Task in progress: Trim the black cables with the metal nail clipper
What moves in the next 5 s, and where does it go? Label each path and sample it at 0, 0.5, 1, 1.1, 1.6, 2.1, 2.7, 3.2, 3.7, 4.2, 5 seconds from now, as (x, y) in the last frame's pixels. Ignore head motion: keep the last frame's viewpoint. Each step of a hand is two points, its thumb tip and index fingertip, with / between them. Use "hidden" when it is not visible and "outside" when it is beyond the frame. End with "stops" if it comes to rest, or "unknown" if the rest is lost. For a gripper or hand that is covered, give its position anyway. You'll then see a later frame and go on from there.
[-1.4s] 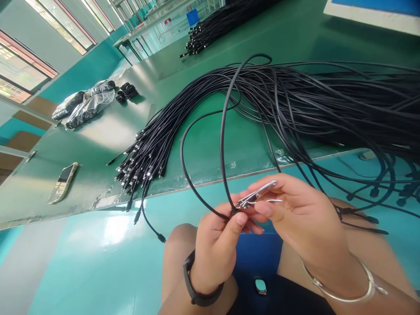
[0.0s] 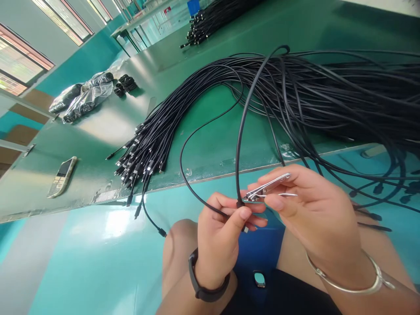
metal nail clipper: (265, 189) (257, 196) (255, 196) (254, 196) (257, 183) (256, 186) (259, 186) (267, 203) (277, 222) (278, 207) (265, 189)
black cable: (246, 107) (230, 106) (229, 106) (228, 105) (226, 101) (231, 99) (236, 103) hidden hidden hidden hidden
black cable: (184, 147) (196, 152) (193, 154) (193, 154) (181, 149) (181, 146) (183, 145) (236, 140) (241, 138) (246, 136) (189, 124)
left hand: (246, 203)/(236, 210) (235, 201)/(241, 214) (232, 198)/(239, 213) (234, 199)/(239, 212) (237, 205)/(244, 204) (239, 206)/(251, 203) (243, 207)/(255, 204) (239, 208)/(255, 203) unknown
right hand: (260, 194)/(263, 183) (252, 205)/(254, 189) (249, 203)/(251, 193) (248, 200)/(250, 194) (255, 186)/(255, 179) (257, 189)/(254, 182) (255, 186)/(254, 183) unknown

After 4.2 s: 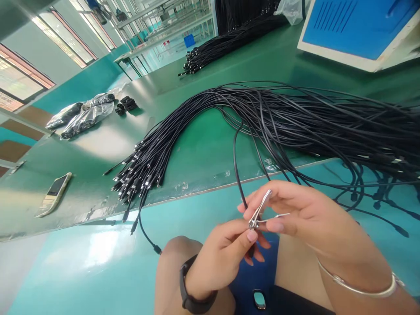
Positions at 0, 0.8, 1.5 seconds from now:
metal nail clipper: (260, 213) (250, 199) (250, 200)
black cable: (235, 153) (187, 144) (202, 140)
left hand: (257, 229)/(269, 245) (237, 218)/(248, 212) (236, 217)/(252, 215)
right hand: (257, 219)/(250, 212) (249, 205)/(245, 196) (244, 205)/(244, 200)

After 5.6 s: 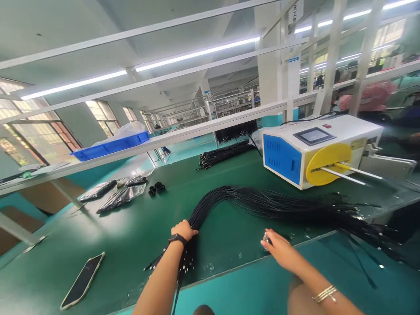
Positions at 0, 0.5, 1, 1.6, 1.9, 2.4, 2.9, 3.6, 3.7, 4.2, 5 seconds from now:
metal nail clipper: (268, 239) (269, 228) (268, 227) (270, 227) (269, 229) (270, 229) (258, 260) (267, 282) (275, 276) (283, 272) (253, 257)
bunch of black cables: (199, 214) (198, 224) (203, 229) (203, 227) (208, 229) (220, 244) (235, 256) (228, 247) (228, 248) (236, 245) (231, 236)
left hand: (193, 231)/(188, 227) (195, 231)/(193, 226) (208, 245)/(204, 241) (210, 243)/(206, 241) (214, 242)/(209, 240) (232, 263)/(230, 265) (246, 284)/(245, 290) (233, 286)/(229, 284) (224, 283)/(221, 277) (254, 270)/(254, 281) (249, 274)/(257, 276)
right hand: (264, 235)/(265, 235) (266, 228)/(268, 228) (262, 228)/(267, 231) (264, 229)/(268, 230) (263, 230)/(267, 229) (263, 230)/(266, 229) (256, 253)/(255, 255) (262, 273)/(259, 275) (270, 268)/(267, 269) (278, 268)/(277, 266) (254, 253)/(254, 258)

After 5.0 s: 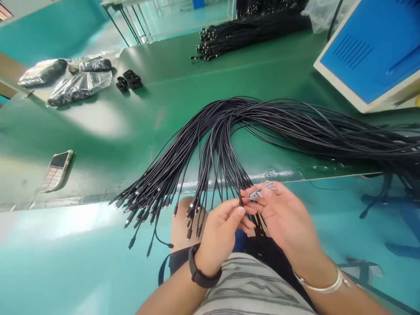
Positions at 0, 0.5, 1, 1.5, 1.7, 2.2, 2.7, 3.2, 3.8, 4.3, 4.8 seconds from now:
metal nail clipper: (260, 192) (260, 191) (264, 194) (263, 195) (265, 193) (301, 175) (292, 212) (266, 223) (271, 230) (284, 235) (288, 242)
bunch of black cables: (230, 162) (230, 162) (230, 162) (230, 162) (230, 162) (230, 162) (243, 193) (251, 203) (247, 208) (251, 217) (258, 223)
black cable: (233, 171) (237, 171) (238, 174) (239, 174) (240, 174) (265, 165) (251, 174) stops
left hand: (246, 206)/(254, 207) (247, 204)/(259, 208) (258, 208)/(244, 212) (260, 207)/(245, 212) (260, 208)/(248, 213) (250, 230)/(243, 222) (267, 222)/(266, 212) (270, 246)/(269, 238) (269, 243)/(267, 234) (276, 247)/(267, 243) (279, 254)/(273, 250)
right hand: (263, 187)/(260, 192) (259, 188)/(259, 190) (264, 189)/(261, 193) (261, 192)/(260, 194) (266, 190)/(262, 193) (300, 170)/(305, 170) (293, 211)/(288, 213) (270, 221)/(263, 220) (273, 228)/(267, 224) (287, 235)/(284, 231) (289, 242)/(287, 240)

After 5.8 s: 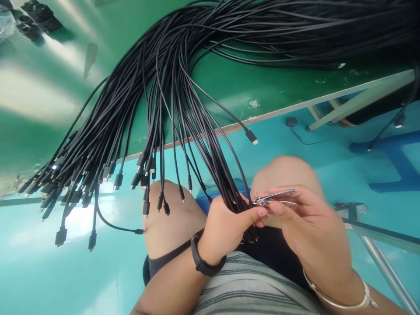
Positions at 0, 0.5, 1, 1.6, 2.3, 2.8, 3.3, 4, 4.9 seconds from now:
metal nail clipper: (274, 198) (270, 194) (279, 194) (275, 180) (260, 187) (261, 185) (261, 185) (259, 183) (267, 180)
left hand: (267, 208)/(259, 215) (270, 209)/(263, 205) (250, 201)/(249, 199) (251, 200)/(251, 197) (248, 204)/(248, 202) (250, 205)/(251, 203) (250, 202)/(249, 202) (251, 195)/(255, 195) (250, 198)/(247, 199)
right hand: (271, 200)/(269, 194) (272, 197)/(267, 193) (280, 201)/(271, 190) (272, 184)/(268, 177) (258, 184)/(256, 184) (258, 183)/(258, 181) (259, 181)/(258, 184) (257, 180)/(257, 180) (266, 175)/(264, 177)

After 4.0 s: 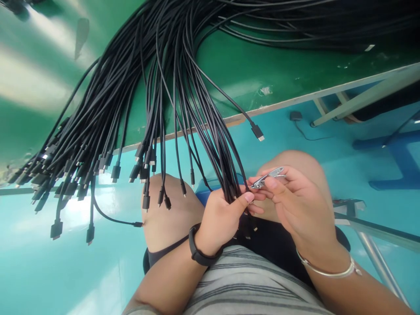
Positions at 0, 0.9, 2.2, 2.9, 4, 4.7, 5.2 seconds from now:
metal nail clipper: (266, 179) (275, 175) (263, 179) (280, 196) (276, 194) (278, 205) (282, 184)
bunch of black cables: (218, 147) (218, 150) (220, 154) (215, 157) stops
black cable: hidden hidden (251, 119) (240, 118) (246, 118) (253, 118) (265, 117)
left hand: (258, 190)/(261, 191) (256, 194)/(251, 194) (266, 217)/(267, 205) (265, 219)/(264, 215) (267, 218)/(262, 214) (270, 217)/(263, 217) (259, 204)/(260, 197)
right hand: (265, 175)/(264, 175) (275, 170)/(272, 173) (261, 180)/(255, 175) (280, 197)/(278, 193) (273, 193)/(271, 192) (269, 207)/(272, 202) (273, 186)/(273, 180)

